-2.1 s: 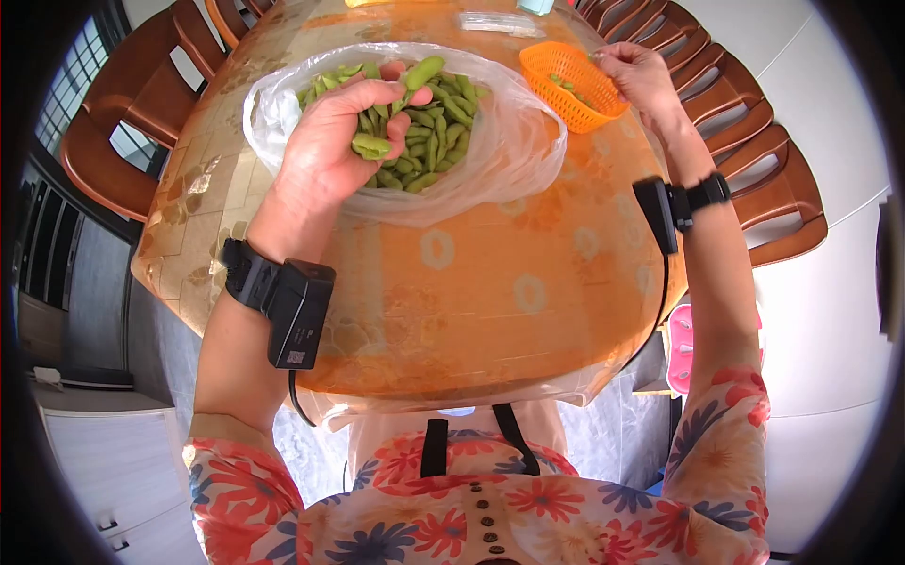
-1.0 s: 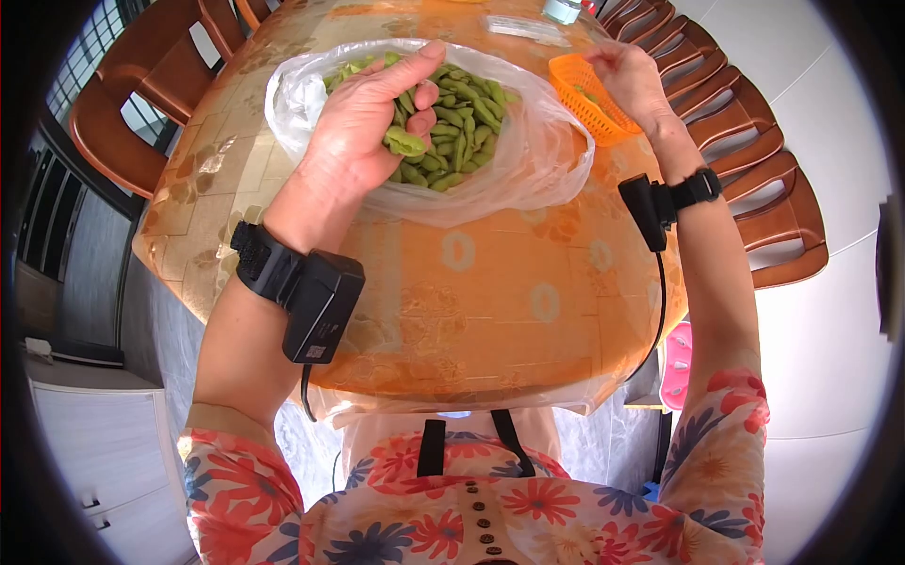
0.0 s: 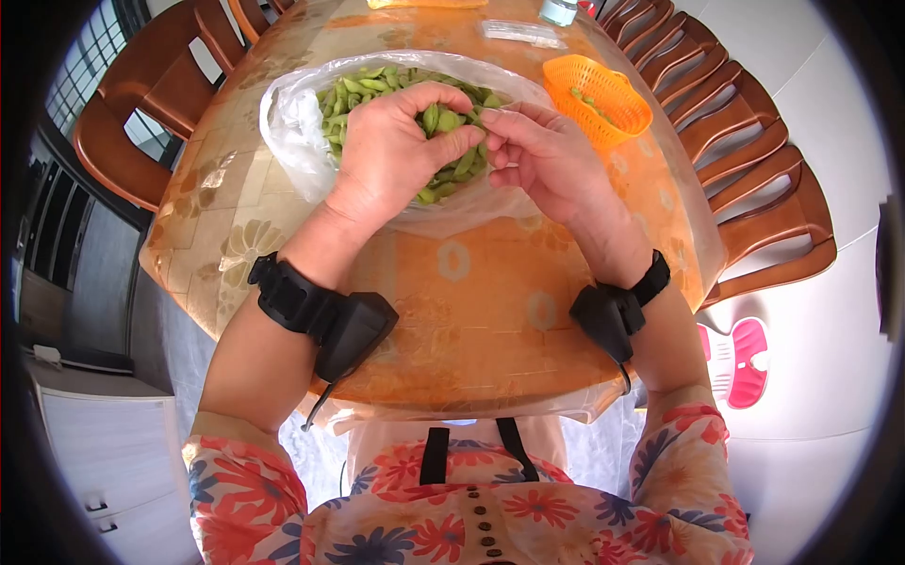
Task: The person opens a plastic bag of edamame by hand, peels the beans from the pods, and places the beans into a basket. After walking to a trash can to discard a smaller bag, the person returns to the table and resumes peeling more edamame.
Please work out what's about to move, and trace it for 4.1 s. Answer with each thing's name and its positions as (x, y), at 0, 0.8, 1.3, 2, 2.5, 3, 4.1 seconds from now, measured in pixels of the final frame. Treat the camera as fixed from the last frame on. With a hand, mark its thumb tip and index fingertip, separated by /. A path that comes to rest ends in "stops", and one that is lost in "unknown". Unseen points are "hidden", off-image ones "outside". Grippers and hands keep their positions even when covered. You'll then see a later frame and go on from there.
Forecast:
handful of empty edamame shells: (430, 119) (442, 132) (456, 146) (421, 160) (422, 155) (432, 160) (433, 153)
green edamame pod: (455, 121) (464, 135) (475, 151) (490, 126) (482, 112) (488, 119) (482, 126)
left hand: (471, 131)/(460, 114) (471, 139)/(465, 121) (469, 153)/(474, 134) (465, 111)/(464, 127) (468, 114)/(459, 119) (478, 124)/(472, 122) (476, 133)/(473, 129)
right hand: (491, 113)/(492, 128) (500, 126)/(491, 135) (503, 136)/(505, 149) (510, 131)/(509, 148) (498, 125)/(492, 131) (490, 130)/(483, 135) (491, 131)/(494, 116)

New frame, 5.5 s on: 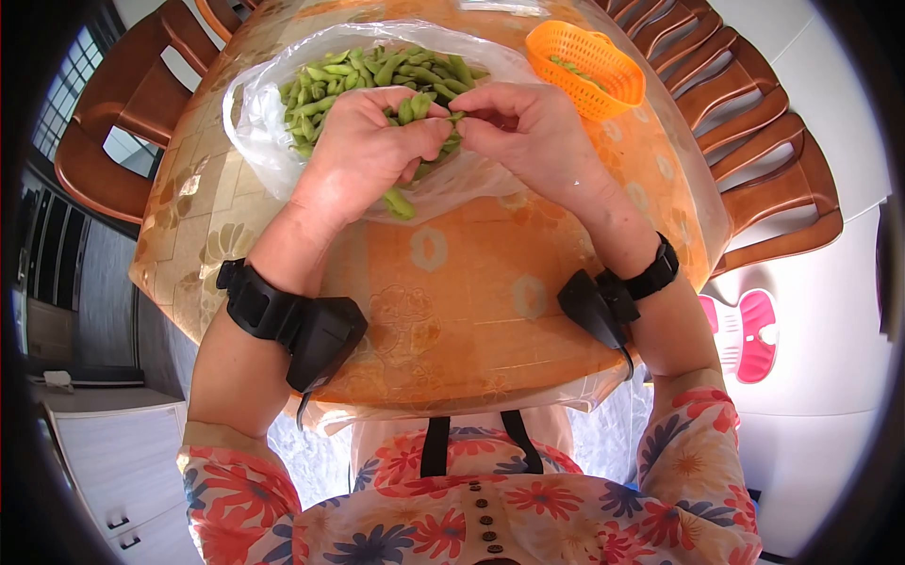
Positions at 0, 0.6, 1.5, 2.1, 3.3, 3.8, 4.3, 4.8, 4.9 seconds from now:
handful of empty edamame shells: (406, 144) (398, 142) (405, 145) (371, 112) (142, 427) (93, 316) (41, 294) (33, 303) (33, 297)
green edamame pod: (452, 123) (451, 124) (455, 125) (426, 85) hidden hidden hidden hidden hidden
left hand: (447, 129)/(446, 130) (443, 119)/(440, 126) (455, 130)/(448, 136) (410, 92)/(415, 89) (159, 439)/(183, 427) (90, 318)/(116, 306) (40, 279)/(45, 271) (32, 294)/(35, 289) (32, 289)/(35, 286)
right hand: (468, 127)/(459, 111) (467, 122)/(449, 109) (455, 143)/(441, 108) (570, 195)/(560, 184) outside (360, 564)/(365, 559) unknown

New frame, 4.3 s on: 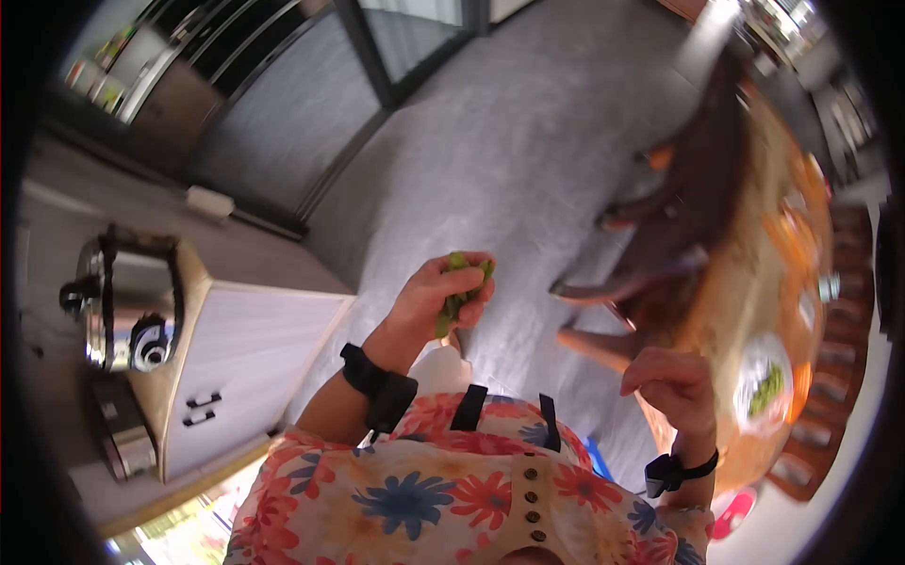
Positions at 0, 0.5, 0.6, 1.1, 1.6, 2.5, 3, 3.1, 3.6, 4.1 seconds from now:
handful of empty edamame shells: (457, 290) (262, 163) (252, 143) (210, 108) (178, 100) (163, 117) (148, 121) (142, 123) (128, 130) (126, 178)
small clear plastic bag: hidden hidden hidden (135, 155) (135, 155) (137, 199) (136, 198) (131, 190) (129, 188) (125, 171)
left hand: (477, 273)/(490, 263) (263, 146)/(272, 140) (254, 128)/(260, 125) (209, 102)/(212, 101) (178, 94)/(180, 93) (159, 120)/(158, 125) (144, 123)/(144, 128) (138, 125)/(137, 130) (122, 134)/(122, 139) (113, 184)/(119, 194)
right hand: (641, 387)/(631, 385) outside/(192, 8) outside outside (150, 30)/(148, 35) (119, 196)/(117, 204) (122, 191)/(123, 197) (122, 179)/(122, 184) (125, 173)/(125, 175) (132, 146)/(131, 148)

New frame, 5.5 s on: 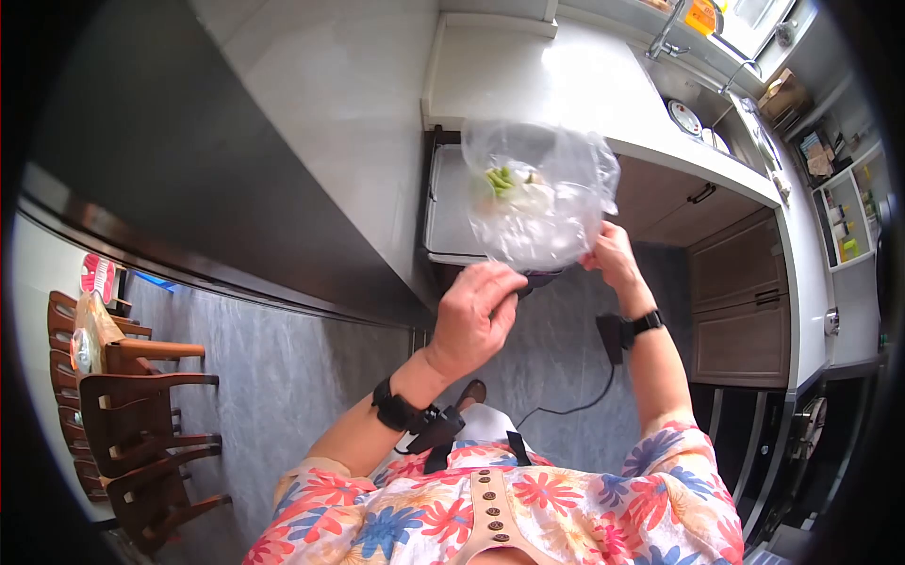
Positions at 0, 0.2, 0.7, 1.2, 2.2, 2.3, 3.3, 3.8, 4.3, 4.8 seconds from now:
handful of empty edamame shells: (499, 181) (528, 251) (341, 407) (161, 368) (93, 349) (93, 352) (95, 370) (98, 369) stops
small clear plastic bag: (537, 195) (562, 254) (336, 412) (150, 360) (85, 336) (89, 350) (87, 368) (89, 372) stops
left hand: (507, 296)/(517, 280) (478, 365)/(488, 354) (240, 407)/(245, 396) (144, 376)/(132, 365) (93, 356)/(95, 358) (96, 365)/(99, 370) (92, 364)/(100, 370) (94, 365)/(101, 371) stops
right hand: (588, 236)/(581, 234) (616, 295)/(610, 284) (395, 412)/(394, 410) (190, 333)/(192, 337) (85, 292)/(91, 291) (91, 282)/(96, 283) (95, 265)/(99, 266) (91, 278)/(95, 279) (116, 245)/(121, 246) (113, 225)/(117, 226)

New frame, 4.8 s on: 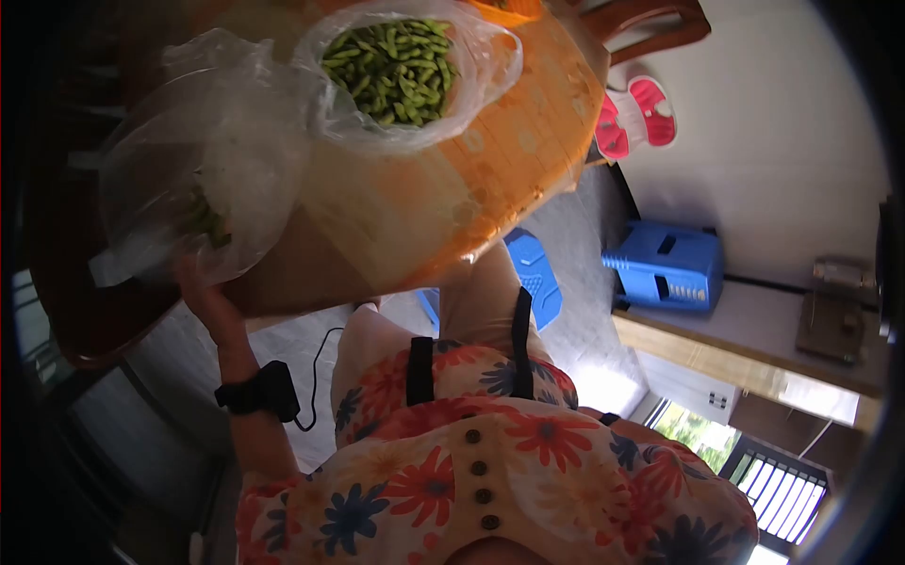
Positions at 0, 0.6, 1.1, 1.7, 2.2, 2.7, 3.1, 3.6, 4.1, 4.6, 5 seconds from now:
small clear plastic bag: (205, 162) (191, 225) (186, 273) (152, 312) (179, 261) (186, 255) stops
green edamame pod: hidden hidden hidden hidden hidden hidden hidden hidden hidden (398, 84) (424, 71)
left hand: (191, 262)/(189, 245) (207, 315)/(190, 310) (165, 305)/(157, 299) (153, 325)/(154, 305) (233, 346)/(223, 328) (300, 401)/(265, 393) (358, 363)/(319, 359) (438, 281)/(421, 269) (391, 104)/(381, 103) (397, 91)/(384, 89) (422, 84)/(415, 71)
right hand: (556, 399)/(544, 400) (636, 229)/(630, 238) (656, 242)/(653, 249) (639, 246)/(634, 248) (586, 214)/(582, 215) (577, 249)/(571, 251) (587, 249)/(581, 252) (600, 226)/(593, 229) (658, 95)/(647, 81) (450, 83)/(433, 80) (434, 64)/(424, 71)

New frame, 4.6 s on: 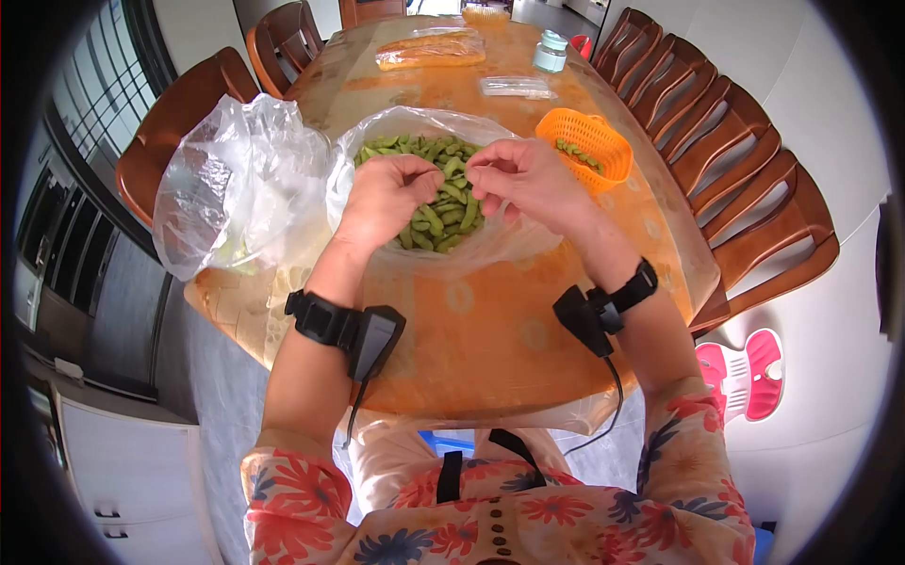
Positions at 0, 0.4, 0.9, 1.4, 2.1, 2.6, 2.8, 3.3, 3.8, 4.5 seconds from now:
green edamame pod: (445, 179) (468, 175) (473, 167) (476, 173) (466, 176) (468, 201) (468, 194) (421, 162) (444, 184) hidden
left hand: (439, 182)/(434, 180) (462, 184)/(461, 171) (462, 184)/(464, 170) (464, 190)/(465, 179) (450, 168)/(456, 174) (462, 187)/(471, 185) (458, 180)/(464, 178) (417, 144)/(421, 147) (440, 169)/(447, 158) (472, 199)/(469, 182)
right hand: (472, 179)/(469, 181) (477, 169)/(473, 179) (484, 171)/(476, 178) (482, 179)/(481, 185) (480, 175)/(475, 188) (476, 200)/(478, 212) (481, 199)/(471, 202) (481, 197)/(478, 189) (473, 206)/(477, 196) (486, 164)/(491, 182)

